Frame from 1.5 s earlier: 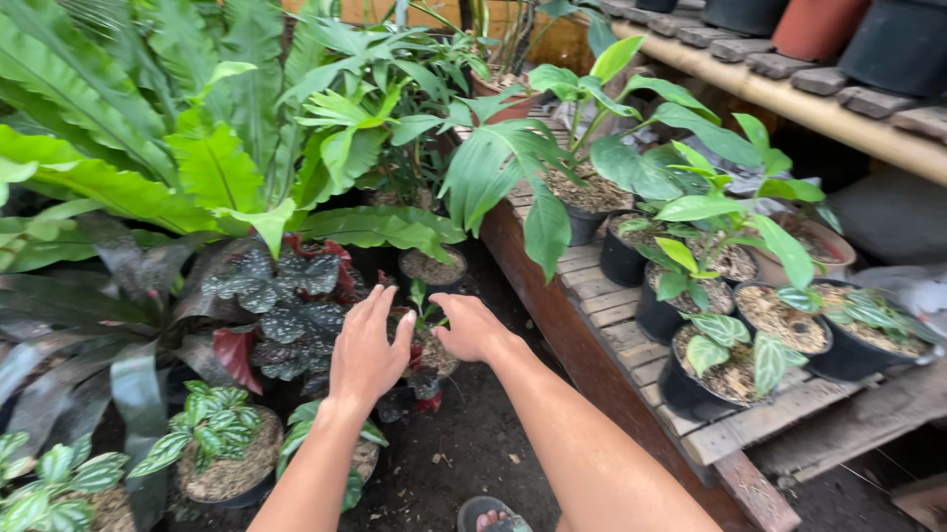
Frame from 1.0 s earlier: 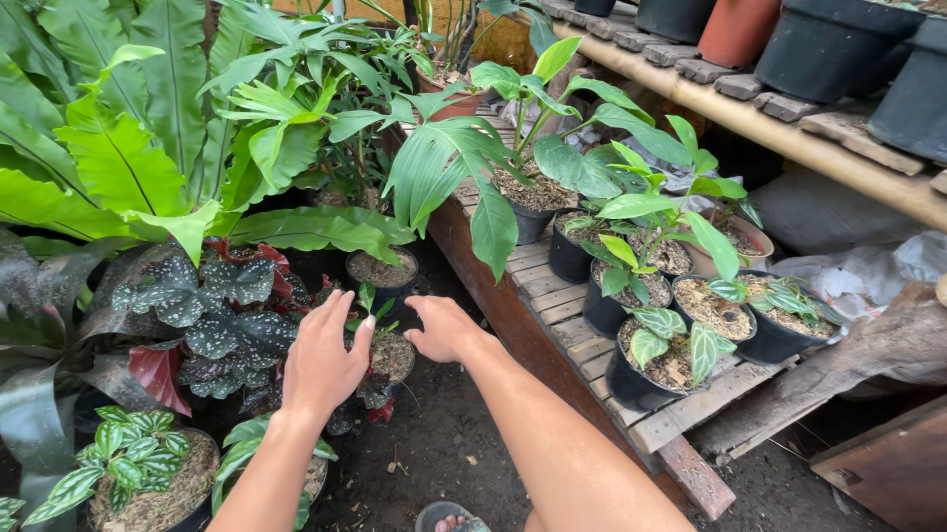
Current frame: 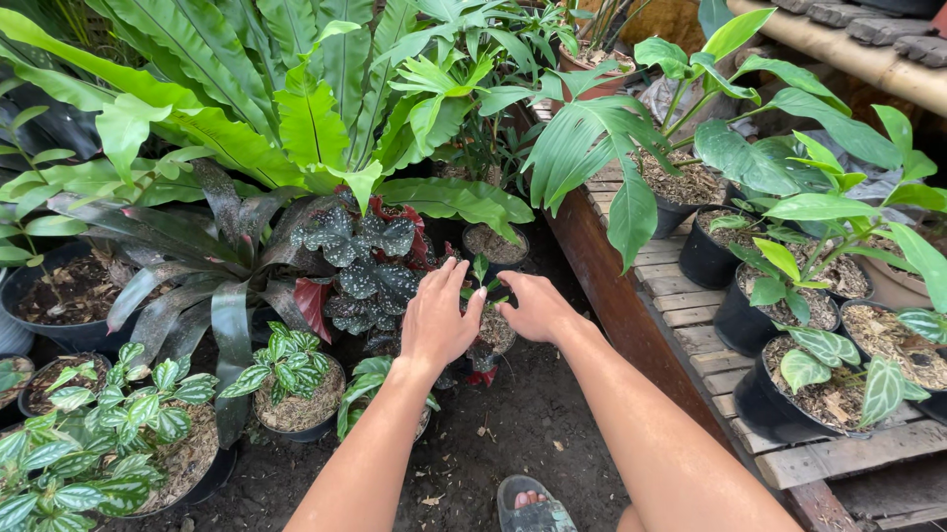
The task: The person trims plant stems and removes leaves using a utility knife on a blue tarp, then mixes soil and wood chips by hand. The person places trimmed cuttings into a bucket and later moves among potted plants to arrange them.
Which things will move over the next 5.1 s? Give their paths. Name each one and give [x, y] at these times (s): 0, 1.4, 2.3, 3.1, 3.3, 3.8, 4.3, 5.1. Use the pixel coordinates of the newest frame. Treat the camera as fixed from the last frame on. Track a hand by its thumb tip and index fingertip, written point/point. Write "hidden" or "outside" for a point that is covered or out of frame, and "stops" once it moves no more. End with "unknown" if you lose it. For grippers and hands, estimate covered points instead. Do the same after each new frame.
potted philodendron with large lobed leaves: [462, 126] [475, 136] [461, 144] [446, 161] [449, 160] [461, 174] [434, 161] [434, 161]
left hand: [480, 293]/[460, 261] [488, 152]/[470, 141] [448, 129]/[439, 130] [420, 151]/[407, 149] [420, 152]/[409, 147] [447, 222]/[439, 214] [303, 322]/[294, 326] [376, 280]/[342, 242]
right hand: [500, 307]/[502, 274] [486, 182]/[512, 155] [459, 163]/[466, 151] [496, 184]/[524, 169] [477, 189]/[486, 169] [479, 198]/[480, 184] [433, 262]/[436, 249] [368, 237]/[313, 282]

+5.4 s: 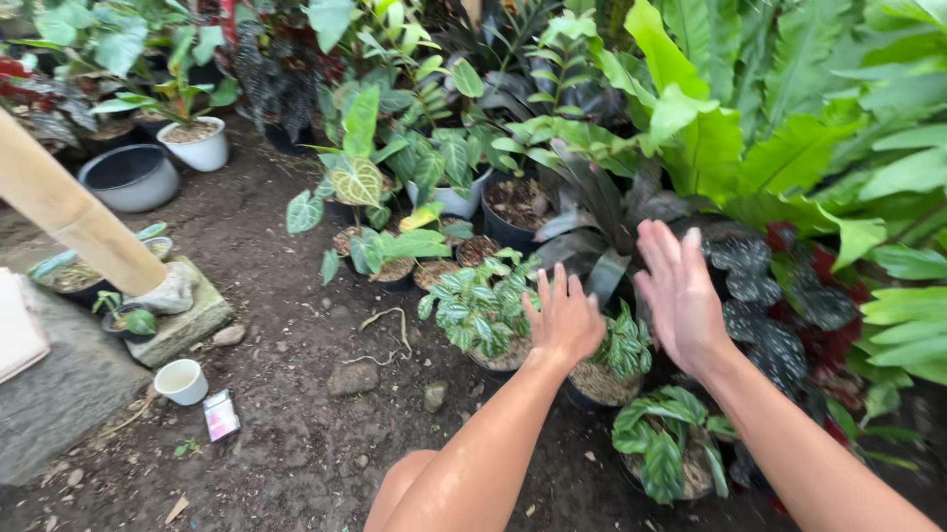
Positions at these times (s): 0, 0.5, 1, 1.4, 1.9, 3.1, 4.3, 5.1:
left hand: [603, 302]/[582, 269] [577, 311]/[571, 308] [600, 294]/[589, 251] [598, 303]/[589, 272] [729, 405]/[783, 353] outside outside outside
right hand: [689, 242]/[646, 231] [573, 271]/[543, 282] [605, 257]/[544, 263] [640, 264]/[610, 256] [805, 349]/[742, 334] outside outside outside

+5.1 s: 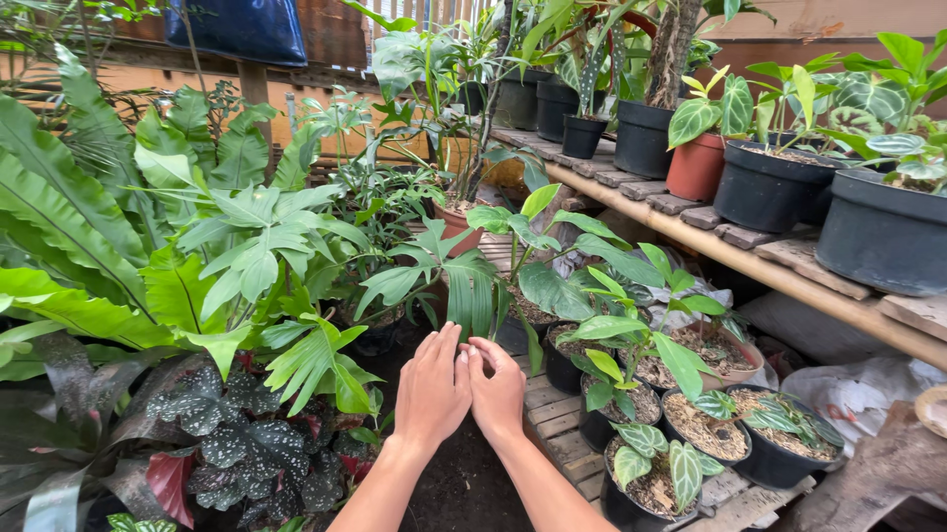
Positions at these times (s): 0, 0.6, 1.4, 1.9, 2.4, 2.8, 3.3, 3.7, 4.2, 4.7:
left hand: [460, 355]/[453, 328] [461, 360]/[454, 333] [436, 370]/[429, 342] [255, 426]/[216, 400] outside outside outside outside outside outside
right hand: [470, 350]/[472, 338] [469, 352]/[470, 341] [442, 359]/[441, 347] [268, 412]/[261, 387] outside/[30, 483] outside/[9, 501] outside outside outside outside

